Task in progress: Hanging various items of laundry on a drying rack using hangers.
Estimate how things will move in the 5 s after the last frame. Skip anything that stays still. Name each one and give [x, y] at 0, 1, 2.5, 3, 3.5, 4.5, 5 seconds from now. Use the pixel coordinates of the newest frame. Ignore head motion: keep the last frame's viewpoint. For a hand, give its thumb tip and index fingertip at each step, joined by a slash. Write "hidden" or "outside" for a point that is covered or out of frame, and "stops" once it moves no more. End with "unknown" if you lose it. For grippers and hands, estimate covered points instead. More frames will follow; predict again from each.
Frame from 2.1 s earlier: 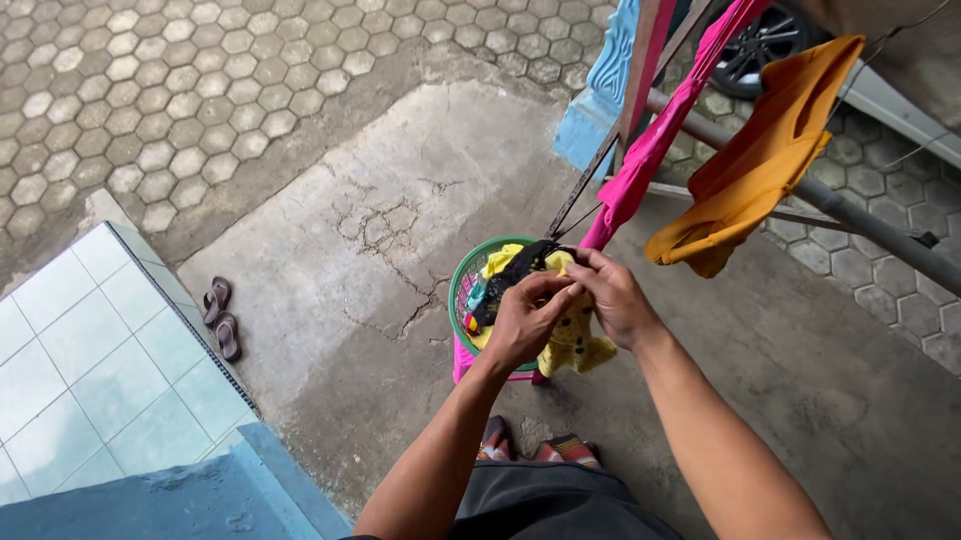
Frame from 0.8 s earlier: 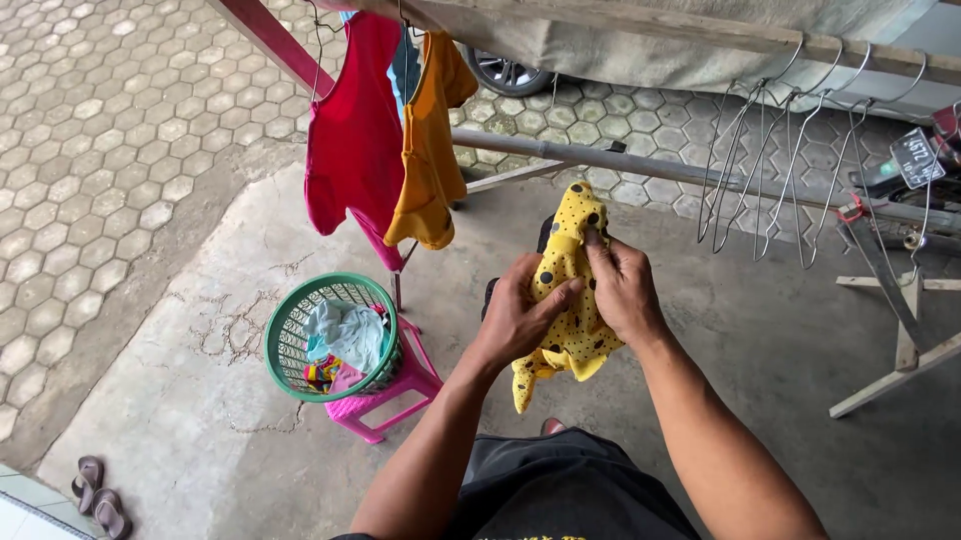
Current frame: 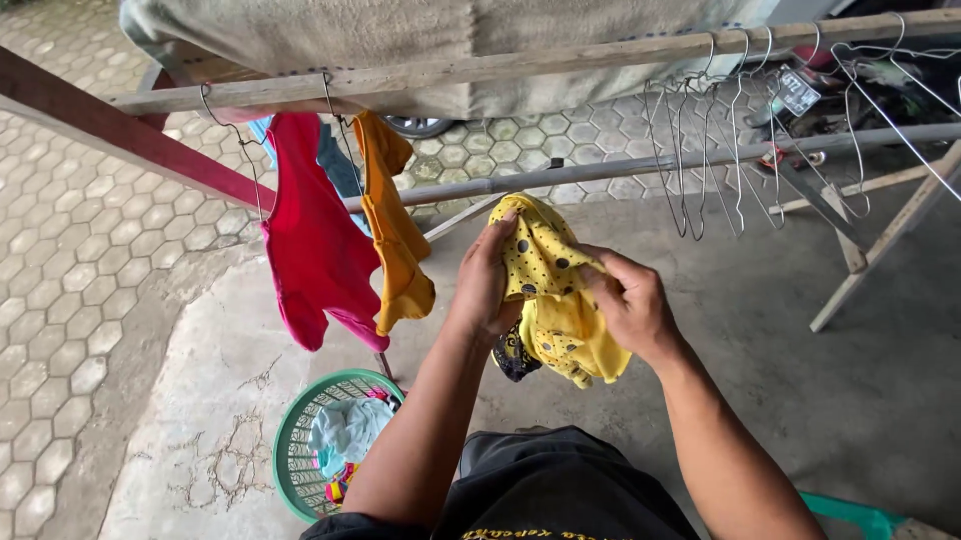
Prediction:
yellow polka-dot garment: [553, 297] [561, 288] [563, 288] [535, 289] [552, 297] [572, 294] [559, 290]
left hand: [510, 216]/[533, 216] [496, 232]/[507, 211] [522, 217]/[531, 207] [523, 210]/[530, 198] [566, 279]/[552, 226] [570, 264]/[569, 239] [548, 254]/[548, 232]
right hand: [578, 278]/[573, 244] [622, 190]/[606, 187] [628, 219]/[625, 195] [568, 264]/[565, 255] [586, 238]/[573, 231] [616, 232]/[610, 223] [615, 247]/[623, 228]

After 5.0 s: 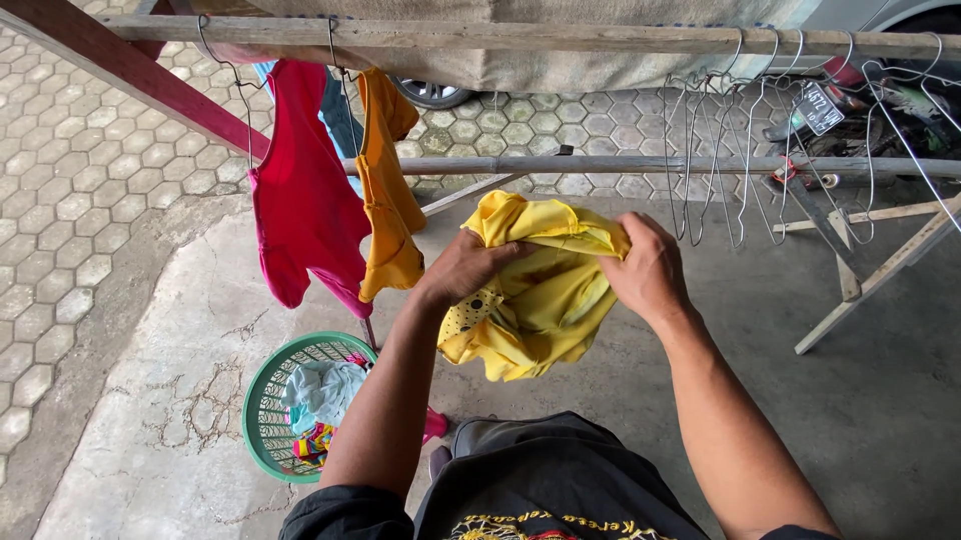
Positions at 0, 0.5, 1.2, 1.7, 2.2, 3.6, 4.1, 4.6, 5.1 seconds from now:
yellow polka-dot garment: [535, 285] [537, 263] [522, 289] [518, 293] [516, 334] [550, 292] [546, 285] [550, 304] [527, 287]
left hand: [526, 248]/[532, 225] [511, 222]/[512, 228] [517, 220]/[530, 219] [529, 243]/[540, 236] [556, 309]/[557, 287] [525, 238]/[534, 222] [537, 248]/[544, 227] [538, 270]/[548, 258] [524, 234]/[536, 222]
right hand: [597, 250]/[609, 232] [602, 226]/[583, 215] [577, 247]/[585, 206] [551, 276]/[558, 228] [541, 269]/[520, 228] [581, 244]/[567, 227] [589, 257]/[570, 241] [589, 250]/[581, 225] [567, 271]/[575, 264]

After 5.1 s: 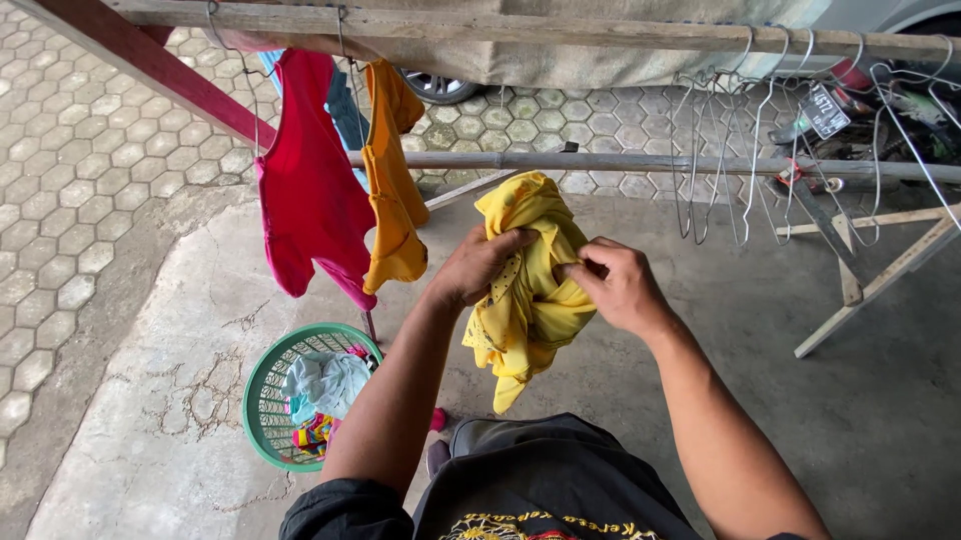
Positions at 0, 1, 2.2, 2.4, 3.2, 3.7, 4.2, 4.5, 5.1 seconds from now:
yellow polka-dot garment: [527, 285] [549, 287] [536, 299] [526, 295] [520, 298] [519, 292] [518, 294] [517, 296] [542, 281]
left hand: [525, 232]/[538, 220] [526, 254]/[538, 250] [530, 267]/[547, 253] [525, 257]/[540, 245] [526, 256]/[539, 243] [523, 258]/[533, 248] [514, 239]/[528, 230] [508, 233]/[524, 231] [501, 231]/[490, 236]
right hand: [567, 270]/[576, 263] [601, 219]/[591, 224] [574, 243]/[578, 238] [578, 245]/[581, 235] [557, 263]/[564, 258] [579, 235]/[573, 244] [569, 275]/[569, 225] [565, 257]/[565, 243] [620, 206]/[614, 203]

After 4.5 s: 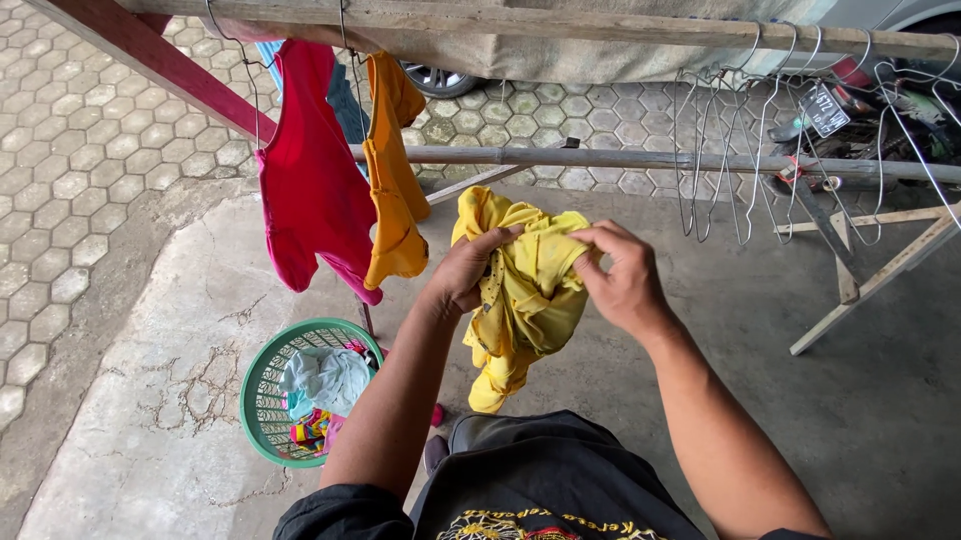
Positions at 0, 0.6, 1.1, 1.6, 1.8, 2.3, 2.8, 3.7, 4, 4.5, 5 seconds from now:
yellow polka-dot garment: [521, 293] [545, 278] [568, 295] [547, 285] [540, 277] [537, 280] [529, 291] [528, 290] [527, 290] [529, 287] [530, 277]
left hand: [512, 229]/[528, 228] [504, 227]/[492, 232] [583, 249]/[560, 231] [525, 216]/[535, 230] [504, 213]/[511, 224] [492, 214]/[540, 219] [491, 210]/[538, 210] [530, 234]/[544, 227] [527, 233]/[542, 227] [530, 228]/[544, 221] [499, 217]/[508, 232]
right hand: [570, 254]/[569, 239] [626, 202]/[619, 199] [592, 213]/[587, 210] [608, 211]/[598, 202] [609, 207]/[598, 199] [583, 219]/[570, 206] [570, 240]/[565, 211] [580, 232]/[564, 229] [574, 243]/[575, 226] [611, 218]/[590, 221] [632, 202]/[625, 198]

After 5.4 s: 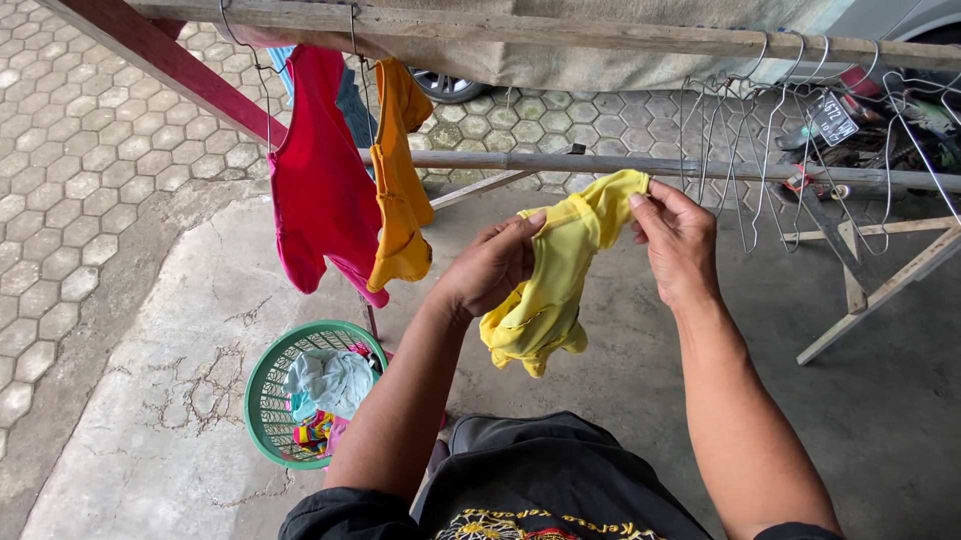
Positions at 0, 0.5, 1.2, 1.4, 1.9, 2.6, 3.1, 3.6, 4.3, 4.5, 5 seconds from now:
yellow polka-dot garment: [553, 274] [537, 284] [539, 303] [549, 306] [565, 307] [562, 296] [568, 300] [551, 310] [528, 301] [529, 298] [539, 304]
left hand: [537, 214]/[558, 230] [533, 185]/[572, 174] [556, 245]/[559, 242] [562, 262]/[561, 251] [577, 277]/[556, 260] [554, 260]/[553, 268] [571, 274]/[570, 292] [568, 242]/[585, 258] [535, 215]/[556, 223] [531, 208]/[551, 215] [557, 246]/[553, 223]
right hand: [634, 200]/[633, 186] [555, 263]/[570, 248] [599, 215]/[589, 216] [602, 216]/[591, 216] [615, 213]/[605, 215] [613, 214]/[606, 215] [618, 214]/[613, 217] [608, 225]/[599, 215] [572, 273]/[571, 264] [574, 267]/[572, 253] [586, 241]/[583, 237]

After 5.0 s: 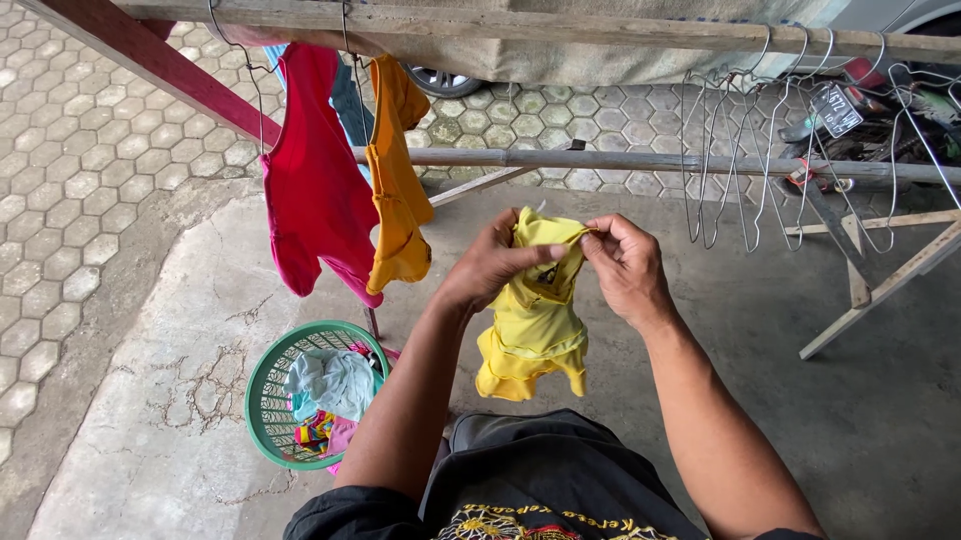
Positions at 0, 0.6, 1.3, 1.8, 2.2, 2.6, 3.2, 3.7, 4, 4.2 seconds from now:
yellow polka-dot garment: [536, 303] [545, 308] [534, 292] [535, 293] [539, 290] [541, 290] [539, 287] [534, 281] [536, 289] [531, 290]
left hand: [554, 244]/[550, 221] [546, 233]/[555, 224] [544, 230]/[549, 210] [539, 220]/[540, 200] [526, 214]/[528, 205] [516, 211]/[521, 203] [508, 199]/[512, 195] [515, 198]/[514, 198] [530, 210]/[532, 213] [516, 215]/[538, 212]
right hand: [583, 239]/[580, 236] [588, 242]/[588, 241] [596, 241]/[578, 234] [604, 238]/[582, 226] [638, 225]/[620, 209] [604, 250]/[602, 202] [635, 223]/[639, 213] [623, 218]/[649, 198] [551, 238]/[572, 175] [540, 231]/[554, 208]

